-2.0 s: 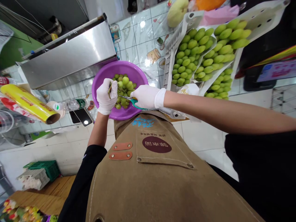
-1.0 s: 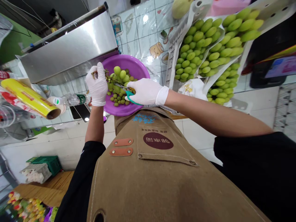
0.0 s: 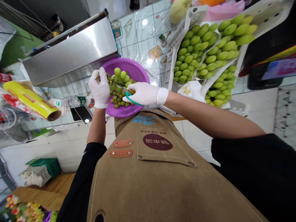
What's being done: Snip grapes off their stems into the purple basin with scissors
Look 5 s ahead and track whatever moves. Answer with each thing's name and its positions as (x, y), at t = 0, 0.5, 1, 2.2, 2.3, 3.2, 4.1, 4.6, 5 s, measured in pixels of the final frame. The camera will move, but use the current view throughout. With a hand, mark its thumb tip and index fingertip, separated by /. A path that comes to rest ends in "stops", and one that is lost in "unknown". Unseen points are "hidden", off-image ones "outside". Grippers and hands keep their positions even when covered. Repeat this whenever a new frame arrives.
green and yellow handled scissors: (127, 93) (123, 92) (124, 94) (126, 94) (125, 93) (126, 95) (124, 100) (122, 98) (122, 95)
green grape bunch with stem: (117, 78) (117, 78) (116, 78) (109, 78) (109, 77) (111, 80) (111, 84) (108, 82) (109, 80)
left hand: (101, 65)/(102, 81) (107, 67)/(106, 80) (101, 63)/(101, 79) (90, 60)/(96, 78) (90, 60)/(97, 78) (97, 62)/(97, 79) (93, 68)/(98, 83) (89, 72)/(97, 85) (92, 74)/(100, 86)
right hand: (124, 100)/(129, 98) (121, 97)/(126, 95) (127, 100)/(128, 96) (122, 98)/(127, 96) (122, 97)/(127, 96) (125, 99)/(127, 98) (118, 106)/(125, 106) (113, 92)/(116, 102) (114, 85)/(115, 99)

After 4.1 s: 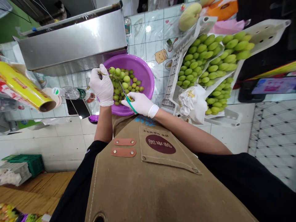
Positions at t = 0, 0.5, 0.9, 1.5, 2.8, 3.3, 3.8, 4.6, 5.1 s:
green and yellow handled scissors: (127, 97) (126, 95) (126, 91) (127, 92) (127, 96) (127, 94) (127, 92) (132, 92) (131, 95)
left hand: (101, 58)/(103, 76) (95, 61)/(101, 77) (98, 63)/(104, 78) (103, 68)/(107, 81) (97, 70)/(101, 85) (95, 74)/(101, 88) (98, 78)/(103, 89) (103, 82)/(105, 90) (102, 78)/(103, 88)
right hand: (120, 102)/(127, 103) (117, 87)/(119, 98) (119, 79)/(119, 95) (119, 81)/(121, 94) (123, 88)/(121, 100) (124, 80)/(119, 97) (126, 78)/(116, 93) (127, 82)/(121, 92) (126, 85)/(125, 98)

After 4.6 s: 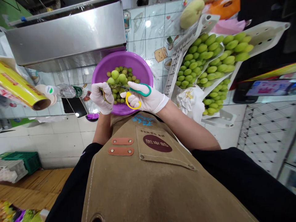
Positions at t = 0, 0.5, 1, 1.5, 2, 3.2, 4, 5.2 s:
green and yellow handled scissors: (130, 92) (129, 94) (132, 96) (130, 95) (129, 95) (130, 98) (131, 97) (134, 96)
left hand: (100, 82)/(103, 89) (99, 77)/(101, 87) (81, 73)/(91, 85) unknown
right hand: (125, 81)/(119, 92) (124, 85)/(123, 97) (129, 84)/(123, 102) (125, 84)/(122, 101) (124, 82)/(122, 102) (123, 96)/(126, 106) (122, 104)/(136, 107) (132, 102)/(136, 97)

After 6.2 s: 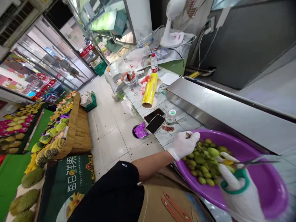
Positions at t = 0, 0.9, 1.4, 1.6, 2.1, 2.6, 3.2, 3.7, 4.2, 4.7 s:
green and yellow handled scissors: (238, 168) (231, 172) (237, 177) (256, 202) outside (238, 207) (222, 196) (217, 200) (216, 198) (212, 192)
green grape bunch with stem: (209, 152) (206, 173) (212, 183) (221, 191) (214, 171) (224, 166) (216, 165) (204, 160) stops
left hand: (202, 130)/(193, 141) (206, 145)/(201, 153) (211, 156)/(214, 165) (214, 161)/(216, 170) (198, 150)/(196, 152) (192, 149)/(198, 154) (190, 147)/(194, 152) (191, 148)/(193, 155) (187, 147)/(185, 154) (186, 147)/(185, 155)
right hand: (216, 158)/(221, 150) (211, 178)/(209, 166) (216, 187)/(218, 174) (239, 192)/(228, 184) outside/(222, 205) (249, 208)/(206, 190) (224, 191)/(203, 187) (218, 193)/(197, 189) (217, 194)/(195, 187) (217, 182)/(197, 180)

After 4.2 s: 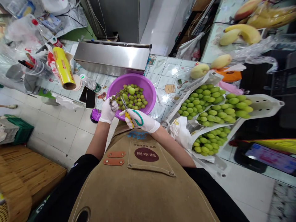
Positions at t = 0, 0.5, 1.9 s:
green and yellow handled scissors: (128, 112) (127, 111) (133, 109)
green grape bunch with stem: (121, 97) (121, 97) (116, 104)
right hand: (124, 109)/(121, 116) (124, 103)/(120, 112) (127, 106)/(127, 112)

